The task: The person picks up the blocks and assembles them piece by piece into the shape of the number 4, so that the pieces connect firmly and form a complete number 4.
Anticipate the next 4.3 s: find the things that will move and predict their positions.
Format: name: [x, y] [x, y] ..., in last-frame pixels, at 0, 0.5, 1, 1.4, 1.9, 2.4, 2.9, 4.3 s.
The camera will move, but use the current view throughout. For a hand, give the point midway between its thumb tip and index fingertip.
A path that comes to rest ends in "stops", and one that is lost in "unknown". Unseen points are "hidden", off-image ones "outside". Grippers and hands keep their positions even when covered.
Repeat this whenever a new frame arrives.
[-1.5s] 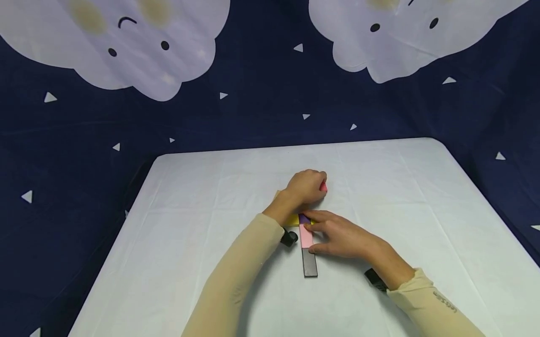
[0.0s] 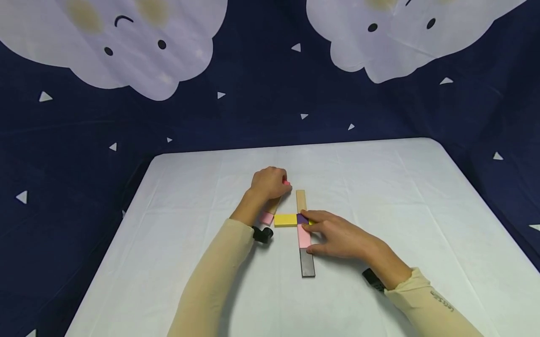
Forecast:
left hand: [288, 184] [284, 187] [285, 187] [286, 188] [286, 184] [277, 204] stops

